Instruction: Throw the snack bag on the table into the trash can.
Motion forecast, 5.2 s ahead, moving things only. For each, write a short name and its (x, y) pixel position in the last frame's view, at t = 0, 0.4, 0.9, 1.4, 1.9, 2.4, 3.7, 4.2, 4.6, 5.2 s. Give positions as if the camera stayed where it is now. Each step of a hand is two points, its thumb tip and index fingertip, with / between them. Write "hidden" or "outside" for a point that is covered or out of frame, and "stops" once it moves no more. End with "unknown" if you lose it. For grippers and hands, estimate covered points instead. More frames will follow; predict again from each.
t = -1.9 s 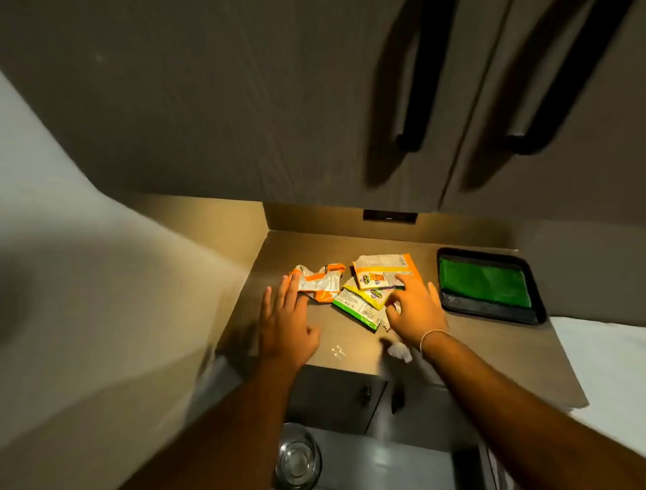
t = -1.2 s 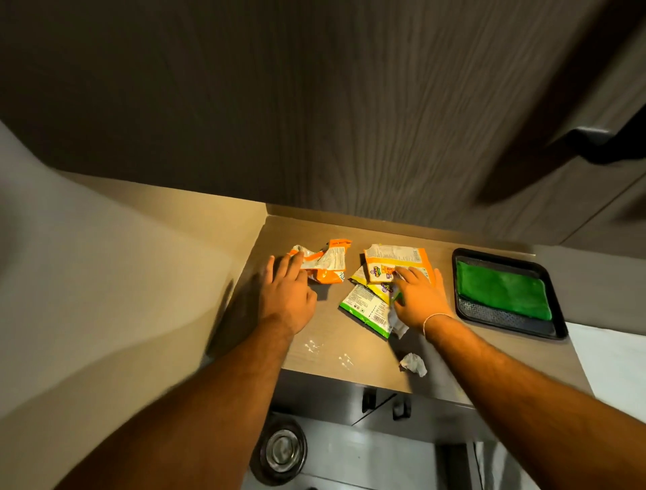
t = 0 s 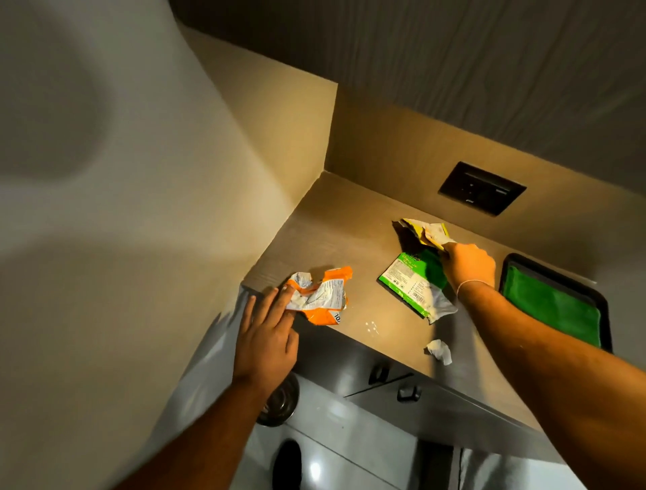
crumpled orange and white snack wrapper: (320, 295) (296, 328) (263, 436) (268, 393) hidden hidden hidden hidden hidden hidden
orange and yellow snack bag: (436, 235) (386, 252) (314, 454) (299, 395) (269, 388) hidden hidden hidden hidden hidden
yellow and black snack bag: (416, 230) (416, 230) (416, 230) (416, 230) (416, 230) (416, 230) (416, 230) (493, 262) (529, 245) (556, 289)
green and white snack bag: (414, 282) (414, 282) (414, 282) (414, 282) (414, 282) (414, 282) (421, 281) (396, 265) (447, 249) (389, 256)
left hand: (289, 327)/(289, 316) (272, 374)/(271, 362) (263, 449)/(262, 461) (255, 406)/(256, 405) (249, 460)/(246, 444) (390, 373)/(378, 321) (452, 296)/(416, 252) (439, 275)/(434, 269) (445, 251)/(467, 236) (395, 243)/(399, 188)
right hand: (445, 251)/(448, 254) (405, 275)/(397, 255) (324, 455)/(323, 462) (302, 398)/(302, 402) (310, 443)/(291, 424) (445, 347)/(439, 326) (438, 348)/(448, 333) (475, 311)/(484, 277) (485, 261)/(490, 243) (512, 288)/(516, 284)

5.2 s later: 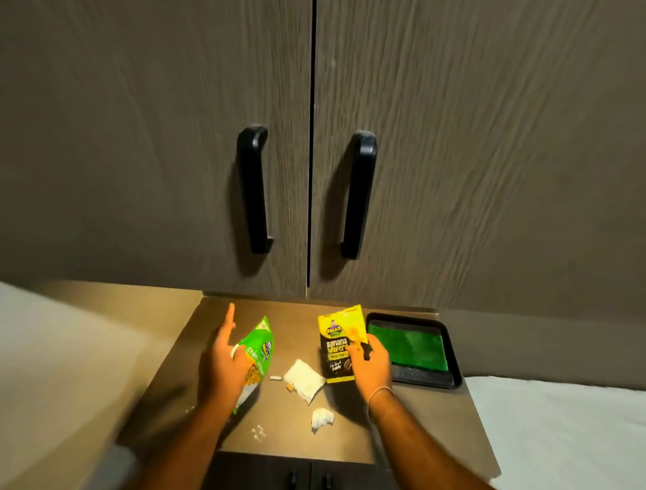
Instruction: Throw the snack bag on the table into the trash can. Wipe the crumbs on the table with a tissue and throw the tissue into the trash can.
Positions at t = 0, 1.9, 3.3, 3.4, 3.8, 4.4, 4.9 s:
yellow and black snack bag: (342, 343) hidden outside outside hidden hidden hidden
green and white snack bag: (253, 359) outside outside outside hidden hidden hidden
flat white tissue: (304, 380) (304, 380) (304, 380) (304, 380) (304, 380) (295, 373) (274, 376)
left hand: (240, 349)/(228, 306) outside (248, 435)/(227, 391) (254, 426)/(237, 384) (279, 395)/(271, 363) (260, 387)/(255, 358) (248, 371)/(250, 342)
right hand: (350, 349)/(350, 345) outside (317, 419)/(314, 398) (309, 418)/(307, 395) (319, 419)/(317, 416) (302, 389)/(302, 378) (281, 371)/(279, 366)

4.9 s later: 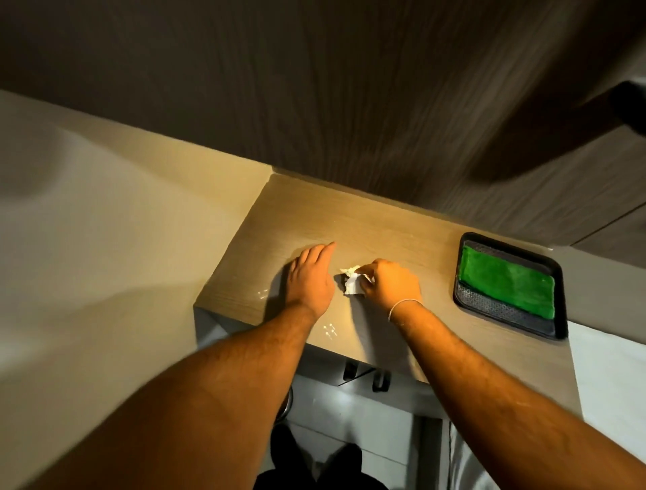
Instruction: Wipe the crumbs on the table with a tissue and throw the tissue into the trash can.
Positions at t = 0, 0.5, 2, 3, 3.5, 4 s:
flat white tissue: (352, 281) (353, 292) (367, 259) (355, 262) (329, 294) (257, 381)
left hand: (324, 270)/(329, 239) (308, 265)/(316, 236) (296, 268)/(302, 238) (297, 287)/(304, 256) (260, 327)/(252, 291) (236, 391)/(214, 359)
right hand: (361, 278)/(357, 271) (363, 293)/(351, 270) (377, 257)/(374, 252) (358, 257)/(361, 253) (328, 293)/(339, 293) (254, 387)/(262, 384)

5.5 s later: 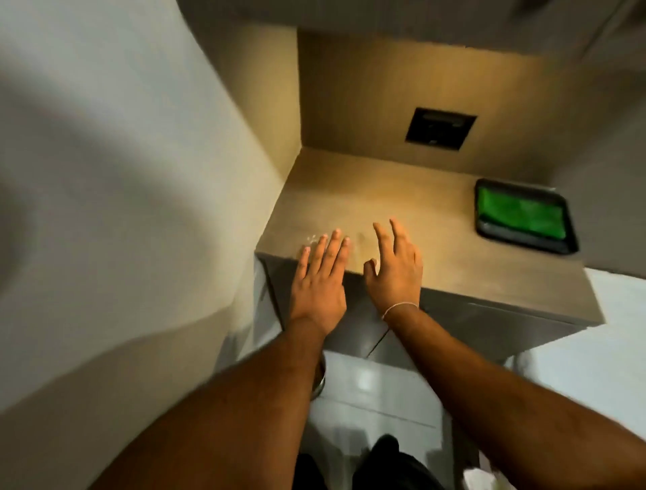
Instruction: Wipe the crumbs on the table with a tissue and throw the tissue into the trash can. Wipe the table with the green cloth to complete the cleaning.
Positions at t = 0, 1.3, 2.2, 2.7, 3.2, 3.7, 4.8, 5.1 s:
round metal mesh trash can: (318, 376) (318, 376) (318, 376) (296, 361) (319, 360) (413, 291) (403, 240) (400, 234)
green cloth: (521, 213) (521, 213) (521, 213) (521, 213) (521, 213) (521, 213) (457, 178) (427, 235)
left hand: (334, 282)/(341, 235) (372, 265)/(358, 232) (305, 381)/(280, 387) (302, 399)/(302, 400) (311, 407)/(317, 428) (331, 360)/(332, 373) (313, 345)/(317, 364) (307, 342)/(309, 359)
right hand: (370, 265)/(380, 226) (424, 235)/(425, 211) (322, 377)/(322, 354) (332, 386)/(334, 363) (337, 385)/(334, 354) (452, 263)/(450, 242) (466, 189)/(466, 186) (398, 247)/(400, 239)

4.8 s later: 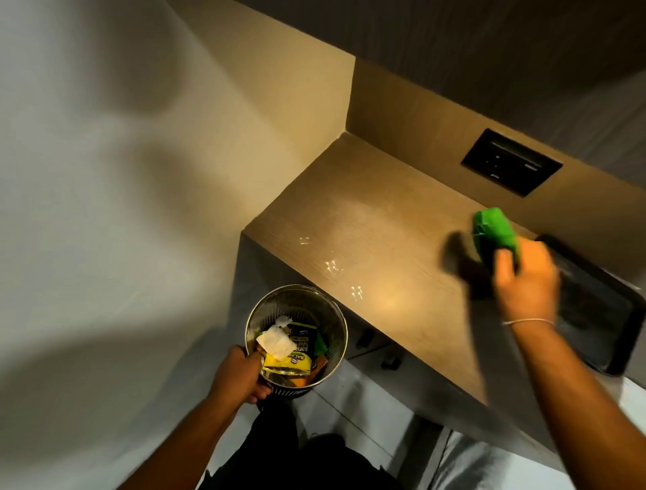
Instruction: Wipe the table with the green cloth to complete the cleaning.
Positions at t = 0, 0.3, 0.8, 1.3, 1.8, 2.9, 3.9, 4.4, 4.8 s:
round metal mesh trash can: (297, 338) (293, 333) (292, 336) (273, 326) (258, 316) (257, 322) (265, 371) (271, 356) (280, 345)
green cloth: (495, 238) (426, 289) (281, 315) (381, 239) (341, 257) (273, 277) (291, 375) (285, 358) (287, 372)
left hand: (260, 348)/(258, 366) (255, 342)/(252, 358) (258, 352)/(255, 363) (250, 343)/(248, 355) (238, 336)/(236, 342) (235, 342)/(231, 343) (250, 393)/(244, 395) (273, 385)/(271, 386) (270, 369)/(272, 373)
right hand: (505, 252)/(508, 248) (393, 285)/(401, 276) (301, 317)/(297, 310) (396, 239)/(402, 226) (338, 272)/(342, 242) (293, 291)/(286, 263) (313, 350)/(294, 359) (294, 350)/(291, 349) (298, 369)/(292, 363)

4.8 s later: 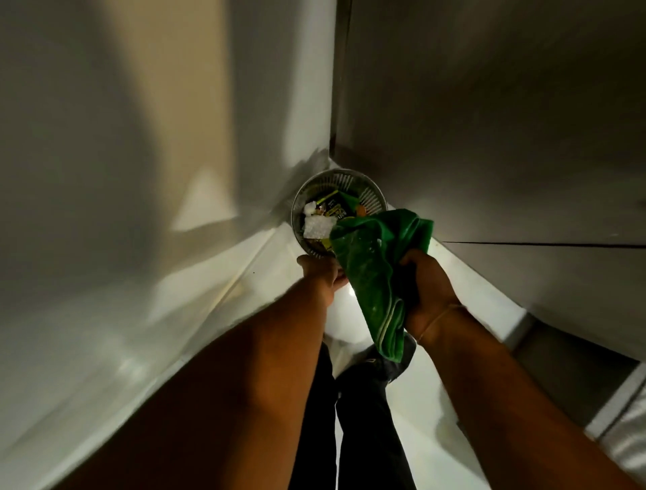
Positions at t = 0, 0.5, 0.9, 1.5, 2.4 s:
green cloth: (381, 273) (444, 331) hidden hidden hidden
left hand: (325, 255)/(327, 261) (326, 301)/(319, 290) (413, 301)/(425, 296) unknown
right hand: (398, 265)/(381, 251) (504, 305)/(471, 298) unknown

